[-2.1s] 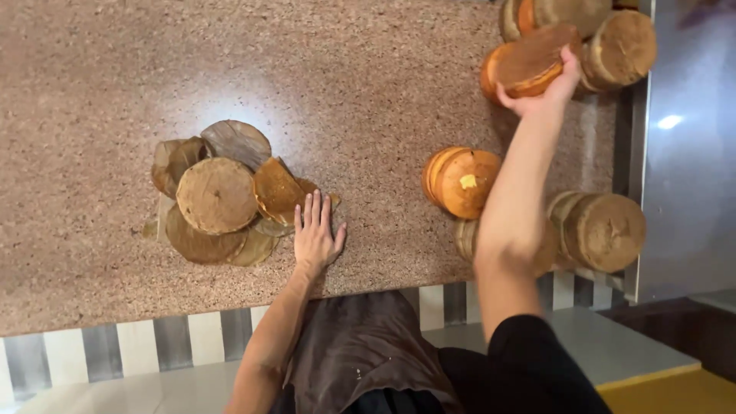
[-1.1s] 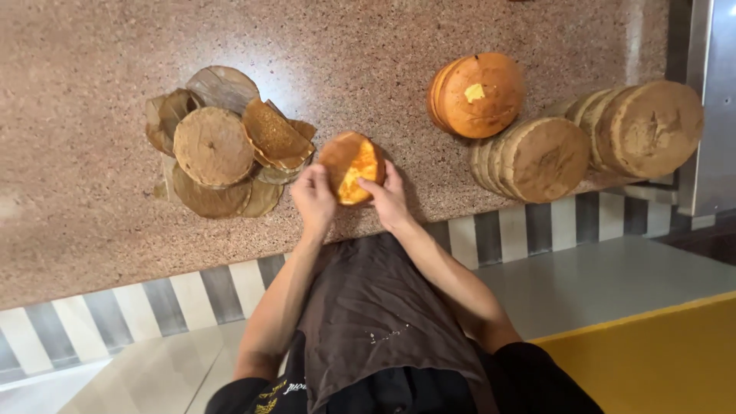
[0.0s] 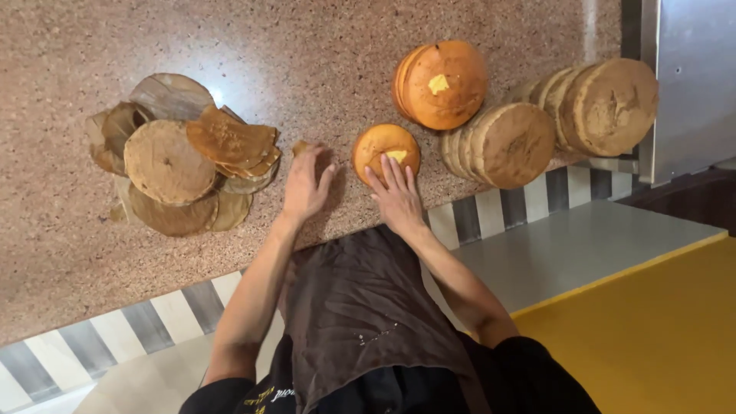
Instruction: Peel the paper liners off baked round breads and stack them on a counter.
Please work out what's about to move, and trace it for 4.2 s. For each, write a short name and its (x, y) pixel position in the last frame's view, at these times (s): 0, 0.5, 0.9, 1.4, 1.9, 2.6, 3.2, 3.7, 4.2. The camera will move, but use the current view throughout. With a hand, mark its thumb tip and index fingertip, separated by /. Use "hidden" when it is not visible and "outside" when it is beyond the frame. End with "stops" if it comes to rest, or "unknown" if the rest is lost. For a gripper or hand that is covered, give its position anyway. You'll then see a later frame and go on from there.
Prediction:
orange round bread: outside outside outside outside (289, 153) (342, 161) (338, 160) (390, 144) (363, 154)
orange-brown paper liner: hidden hidden hidden outside (269, 153) (333, 149) (315, 153) (223, 148) (246, 133)
left hand: (334, 167)/(324, 145) (310, 153)/(299, 129) (313, 153)/(302, 126) (318, 149)/(294, 119) (274, 167)/(261, 154) (307, 170)/(314, 170) (300, 159)/(303, 161) (194, 146)/(169, 139) (322, 166)/(313, 161)
right hand: (379, 194)/(371, 167) (400, 65)/(404, 49) outside outside (290, 198)/(298, 130) (359, 176)/(372, 136) (345, 175)/(367, 142) (411, 159)/(406, 138) (386, 170)/(393, 139)

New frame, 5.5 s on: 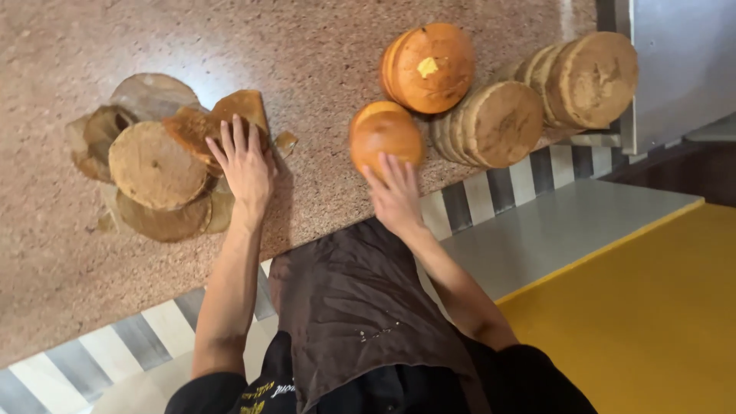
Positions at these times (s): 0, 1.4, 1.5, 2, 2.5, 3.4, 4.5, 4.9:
orange round bread: (386, 140) (417, 135) stops
orange-brown paper liner: (238, 121) (257, 104) stops
brown round bread: hidden outside outside outside (329, 136) (372, 170) (398, 180) (544, 124)
olive-brown paper liner: hidden hidden hidden outside (316, 129) (313, 137) (239, 137) (239, 137)
left hand: (269, 148)/(257, 127) (365, 97)/(340, 71) (365, 94)/(341, 68) (358, 90)/(333, 64) (314, 129)/(306, 125) (276, 125)/(285, 140) (350, 165)/(358, 153) (322, 153)/(324, 147)
right hand: (380, 192)/(375, 168) outside outside outside (332, 166)/(348, 129) (383, 186)/(393, 150) (430, 187)/(420, 164) (487, 171)/(533, 134)

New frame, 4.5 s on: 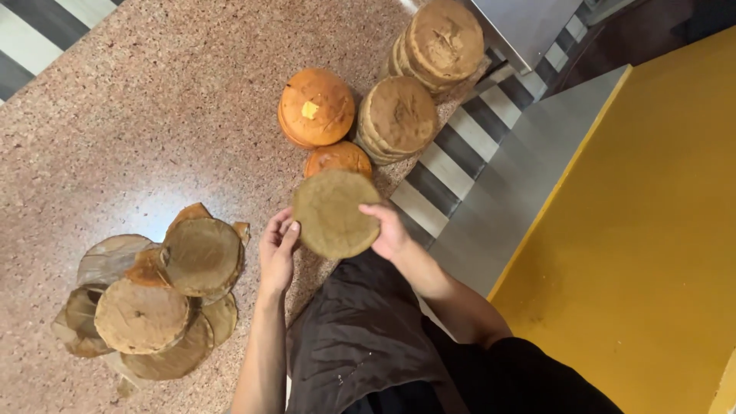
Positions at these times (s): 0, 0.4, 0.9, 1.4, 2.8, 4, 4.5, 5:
brown round bread: (337, 214) (415, 106) (385, 108) stops
tan round bread: hidden hidden hidden outside (245, 211) (257, 231) (245, 230) (258, 211)
tan paper liner: hidden hidden hidden hidden hidden (248, 232) (232, 226) (128, 279)
left hand: (291, 225)/(295, 211) (267, 227)/(268, 221) (265, 215)/(242, 209) (277, 175)/(230, 171) (200, 216)/(222, 201) (222, 233)/(245, 245) (206, 246)/(220, 246) (60, 315)/(74, 298)
right hand: (365, 205)/(350, 190) (401, 166)/(411, 119) (411, 109)/(424, 82) outside (260, 260)/(246, 210) (244, 230)/(257, 209) (252, 228)/(246, 206) (267, 201)/(250, 198)

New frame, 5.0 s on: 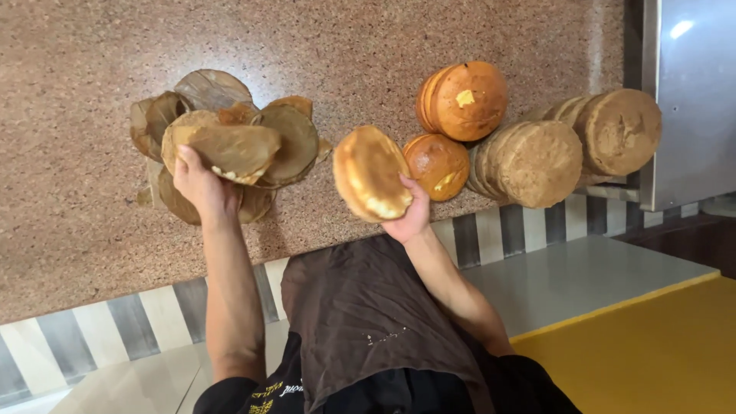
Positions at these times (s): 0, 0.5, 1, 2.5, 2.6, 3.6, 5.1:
tan round bread: (373, 174) (452, 172) (444, 181) (462, 193) (462, 193) (396, 114) (380, 111)
tan round bread: hidden hidden hidden outside outside hidden (379, 169)
left hand: (187, 150)/(202, 143) (303, 172)/(276, 152) (374, 183)/(360, 157) (342, 196)/(325, 189) (343, 200)/(327, 194) (393, 130)/(371, 121) (252, 175)/(259, 179)
right hand: (400, 178)/(383, 163) (441, 205)/(459, 185) (420, 215)/(432, 187) outside outside outside (405, 192)/(403, 166)

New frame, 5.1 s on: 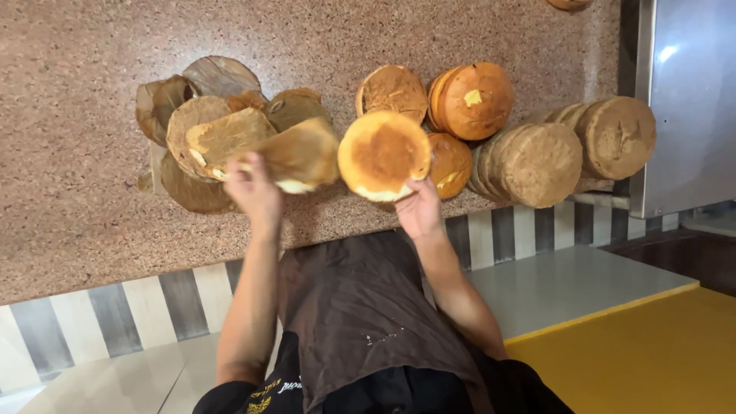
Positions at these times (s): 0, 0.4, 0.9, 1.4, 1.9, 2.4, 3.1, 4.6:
tan round bread: (384, 155) (401, 104) (394, 101) (394, 101) (394, 101) (394, 101) (394, 101) hidden
tan paper liner: (293, 156) (234, 140) (234, 141) (234, 141) (234, 141) (234, 141) (234, 141) hidden
tan round bread: outside outside outside outside (546, 22) outside (365, 175) (401, 94)
tan paper liner: hidden hidden hidden hidden hidden hidden (352, 166) (225, 163)
left hand: (254, 152)/(260, 158) (250, 154)/(184, 147) (373, 186)/(342, 151) (383, 189)/(345, 150) (384, 193)/(346, 154) (372, 152)/(361, 136) (331, 168)/(337, 169) (340, 166)/(310, 142)
right hand: (412, 179)/(409, 153) (404, 154)/(397, 121) outside outside (520, 21)/outside outside (355, 198)/(389, 141) outside

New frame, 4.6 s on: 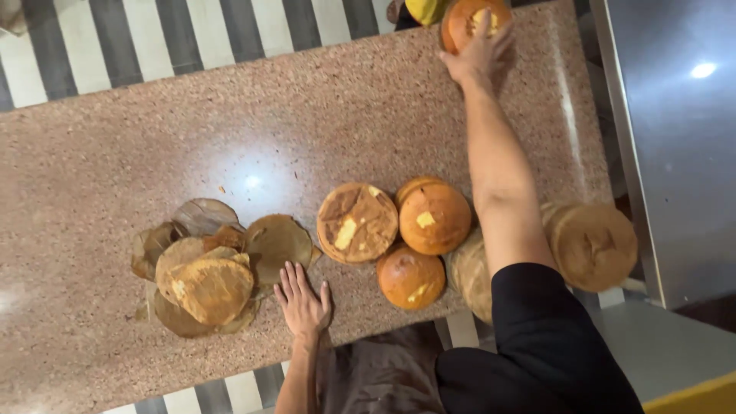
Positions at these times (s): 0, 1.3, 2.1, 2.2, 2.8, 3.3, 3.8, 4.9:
orange round bread: (476, 25) (319, 261) (342, 294) (340, 298) (381, 307) (395, 322) (396, 308) (343, 354)
orange-brown paper liner: hidden (321, 247) (345, 267) (343, 277) (247, 244) (220, 268) (252, 261) (249, 280)
brown round bread: hidden hidden (375, 168) (375, 168) (375, 168) (375, 168) (375, 168) (288, 164)
left hand: (324, 282)/(294, 263) (330, 288)/(330, 281) (324, 300)/(319, 290) (338, 316)/(331, 296) (210, 261)/(229, 260) (272, 294)/(256, 273) (293, 312)/(282, 292) (307, 311)/(265, 287)
right hand: (439, 52)/(487, 5) (365, 278)/(330, 259) (351, 311)/(363, 284) (356, 313)/(361, 290) (403, 322)/(394, 293) (427, 342)/(433, 302) (386, 316)/(397, 292) (308, 158)/(298, 138)

